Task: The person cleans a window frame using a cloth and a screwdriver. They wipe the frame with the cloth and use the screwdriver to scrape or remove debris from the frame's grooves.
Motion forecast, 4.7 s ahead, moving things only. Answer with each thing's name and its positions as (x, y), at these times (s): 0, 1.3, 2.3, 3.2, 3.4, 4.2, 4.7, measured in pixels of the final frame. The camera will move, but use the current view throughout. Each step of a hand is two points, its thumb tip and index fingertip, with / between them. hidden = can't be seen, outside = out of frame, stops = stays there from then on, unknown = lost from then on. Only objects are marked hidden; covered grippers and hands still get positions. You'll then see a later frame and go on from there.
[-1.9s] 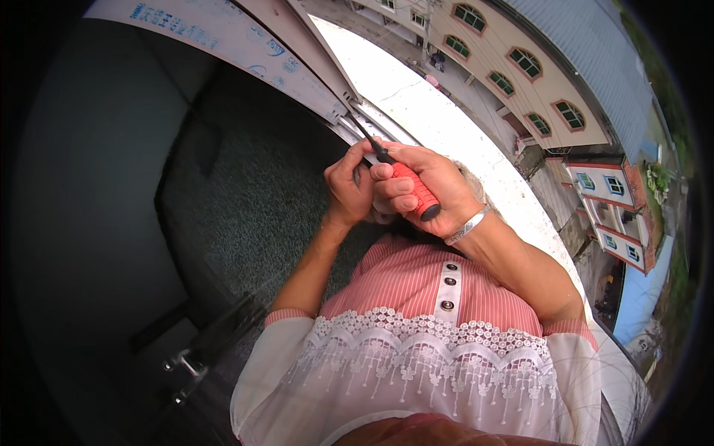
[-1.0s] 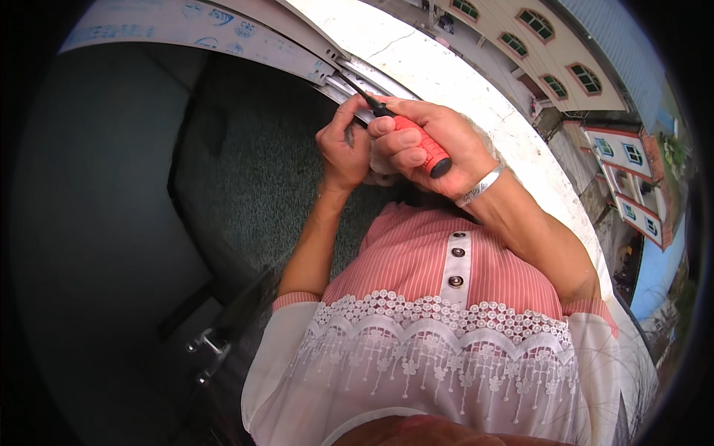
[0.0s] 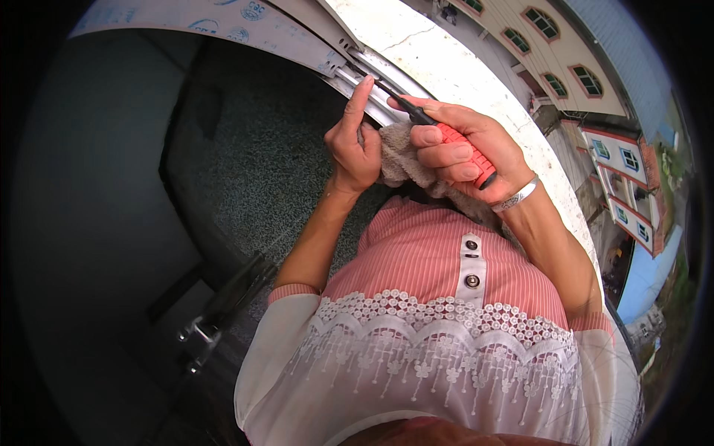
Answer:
red-handled screwdriver: (437, 128) (454, 154) (461, 154) (469, 170) (462, 166) (496, 151) (477, 155)
gray-brown cloth: (404, 159) (420, 168) (420, 163) (422, 159) (417, 160) (427, 161) (423, 157)
left hand: (364, 123)/(366, 76) (380, 142)/(371, 93) (365, 117)/(371, 76) (370, 125)/(369, 76) (373, 127)/(372, 79) (370, 131)/(380, 71) (369, 120)/(369, 76)
right hand: (433, 102)/(410, 103) (451, 152)/(429, 118) (466, 154)/(439, 133) (472, 179)/(448, 145) (464, 172)/(442, 141) (518, 159)/(482, 117) (485, 163)/(458, 134)

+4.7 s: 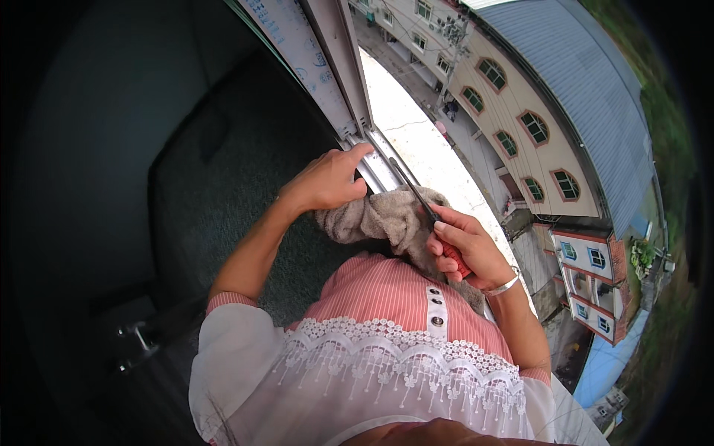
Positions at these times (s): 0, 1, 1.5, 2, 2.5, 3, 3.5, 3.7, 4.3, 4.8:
red-handled screwdriver: (435, 221) (443, 206) (441, 202) (423, 223) (433, 216) (462, 242) (485, 277) (531, 339) (502, 295) (387, 153)
gray-brown cloth: (393, 220) (400, 211) (384, 219) (384, 217) (388, 219) (381, 220) (356, 224) (368, 286) (432, 200) (441, 244)
left hand: (358, 181)/(367, 148) (376, 182)/(375, 157) (365, 186)/(383, 131) (367, 186)/(375, 146) (370, 199)/(398, 150) (316, 186)/(327, 163) (258, 207)/(267, 185) (254, 177)/(257, 164) (353, 145)/(330, 131) (364, 146)/(358, 136)
right hand: (439, 226)/(423, 205) (451, 201)/(432, 196) (452, 206)/(434, 187) (424, 225)/(409, 217) (444, 218)/(427, 202) (437, 248)/(441, 234) (456, 289)/(459, 274) (500, 353)/(500, 332) (491, 301)/(507, 259) (398, 169)/(404, 164)

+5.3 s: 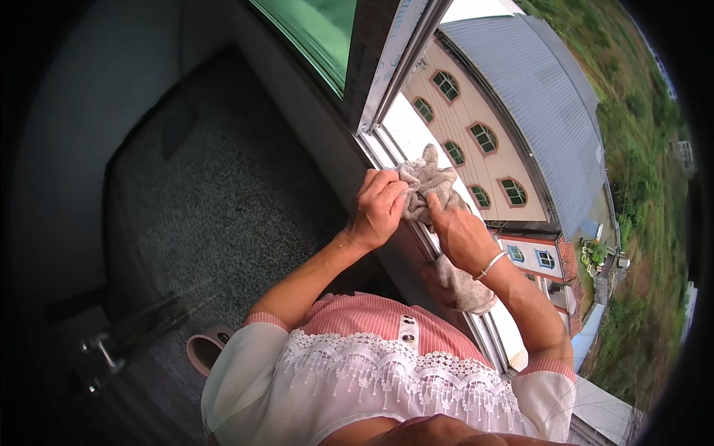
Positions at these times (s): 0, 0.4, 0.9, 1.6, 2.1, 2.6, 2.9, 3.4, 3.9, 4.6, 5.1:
red-handled screwdriver: (425, 197) (413, 172) (433, 196) hidden hidden (388, 188) (411, 237) (417, 242) (479, 370) (549, 395) (483, 336)
gray-brown cloth: (430, 195) (446, 226) (446, 232) (436, 230) (436, 182) (441, 198) (440, 207) (449, 215) (490, 312) (528, 312) (498, 287)
left hand: (400, 190)/(405, 181) (391, 185)/(396, 177) (404, 209)/(406, 203) (378, 173)/(381, 164) (368, 145)/(371, 134) (359, 150)/(371, 138) (386, 193)/(398, 183) (388, 194)/(404, 185) (469, 335)/(477, 332) (561, 238)/(566, 238) (487, 134)/(503, 153)
right hand: (440, 220)/(434, 193) (431, 186)/(428, 184) (451, 206)/(449, 205) (411, 188)/(415, 189) (382, 179)/(380, 167) (384, 179)/(377, 176) (404, 231)/(395, 222) (415, 237)/(400, 225) (487, 368)/(475, 355) (540, 390)/(544, 377) (474, 340)/(488, 340)

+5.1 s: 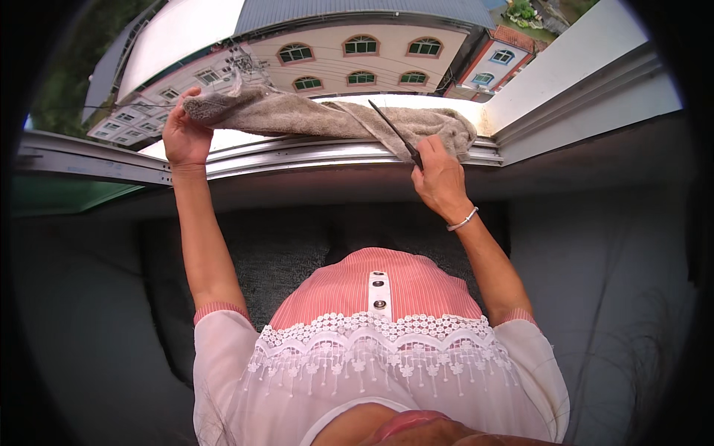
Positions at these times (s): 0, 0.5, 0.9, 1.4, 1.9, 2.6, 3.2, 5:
red-handled screwdriver: (413, 154) (559, 120) (614, 98) (575, 59) (531, 118) (508, 189) (498, 164) hidden
gray-brown cloth: (329, 119) (389, 132) (376, 99) (360, 94) (365, 81) (361, 142) (345, 144) (212, 154)
left hand: (177, 106)/(192, 94) (286, 141)/(288, 112) (256, 120)/(254, 100) (254, 157)/(258, 133) (203, 150)/(212, 129) (257, 170)/(257, 166) (255, 156)/(255, 158) (194, 179)/(191, 174)
right hand: (413, 166)/(423, 150) (530, 114)/(542, 109) (591, 72)/(600, 74) (544, 47)/(550, 44) (539, 128)/(531, 103) (516, 202)/(518, 187) (511, 165)/(520, 170) (230, 183)/(219, 171)

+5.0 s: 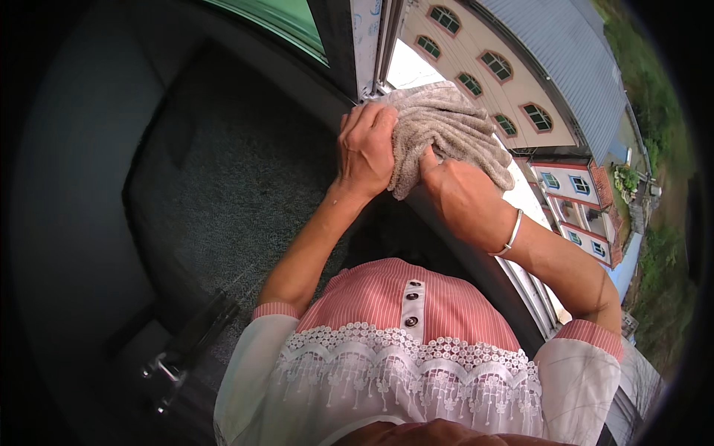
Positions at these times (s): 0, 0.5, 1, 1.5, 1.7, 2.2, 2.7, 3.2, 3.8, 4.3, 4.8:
red-handled screwdriver: hidden (543, 271) (576, 306) (553, 292) (511, 260) (512, 260) (438, 155) (473, 191) (527, 246) (557, 284) (523, 273)
gray-brown cloth: (446, 134) (615, 199) (548, 171) (482, 207) (475, 194) (464, 182) (440, 146) (442, 157) (427, 115) (585, 239) (492, 178)
left hand: (394, 123)/(395, 111) (598, 190)/(598, 178) (476, 11)/(481, 16) (410, 136)/(414, 122) (410, 129)/(405, 119) (404, 129)/(409, 121) (399, 128)/(403, 116) (396, 130)/(397, 112) (405, 111)/(406, 93) (558, 262)/(565, 251) (385, 85)/(378, 71)
right hand: (433, 184)/(428, 152) (576, 244)/(566, 238) (572, 304)/(567, 306) (553, 307)/(553, 289) (521, 286)/(522, 259) (522, 291)/(523, 260) (452, 195)/(456, 165) (489, 222)/(482, 188) (425, 132)/(423, 141) (587, 267)/(586, 259) (521, 283)/(522, 257)

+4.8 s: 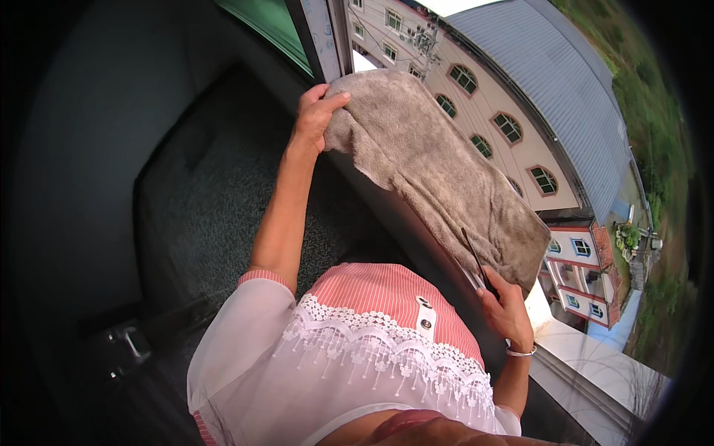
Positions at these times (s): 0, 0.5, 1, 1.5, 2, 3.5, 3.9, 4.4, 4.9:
red-handled screwdriver: (485, 278) (366, 120) (395, 149) (447, 210) (395, 129) (378, 133) (455, 227) (409, 179) (398, 171)
gray-brown cloth: (441, 173) (417, 130) (418, 143) (443, 177) (395, 159) (403, 138) (457, 195) (391, 160) (418, 151)
left hand: (353, 96)/(352, 88) (340, 119)/(334, 111) (375, 149)/(374, 140) (432, 206)/(432, 202) (320, 113)/(325, 115) (337, 146)/(330, 129) (434, 244)/(440, 225) (321, 128)/(324, 114) (380, 166)/(382, 149)
right hand: (482, 287)/(484, 262) (388, 148)/(377, 120) (415, 173)/(406, 148) (460, 229)/(450, 200) (411, 155)/(408, 137) (398, 164)/(389, 130) (457, 253)/(462, 223) (432, 215)/(421, 174) (410, 198)/(402, 163)

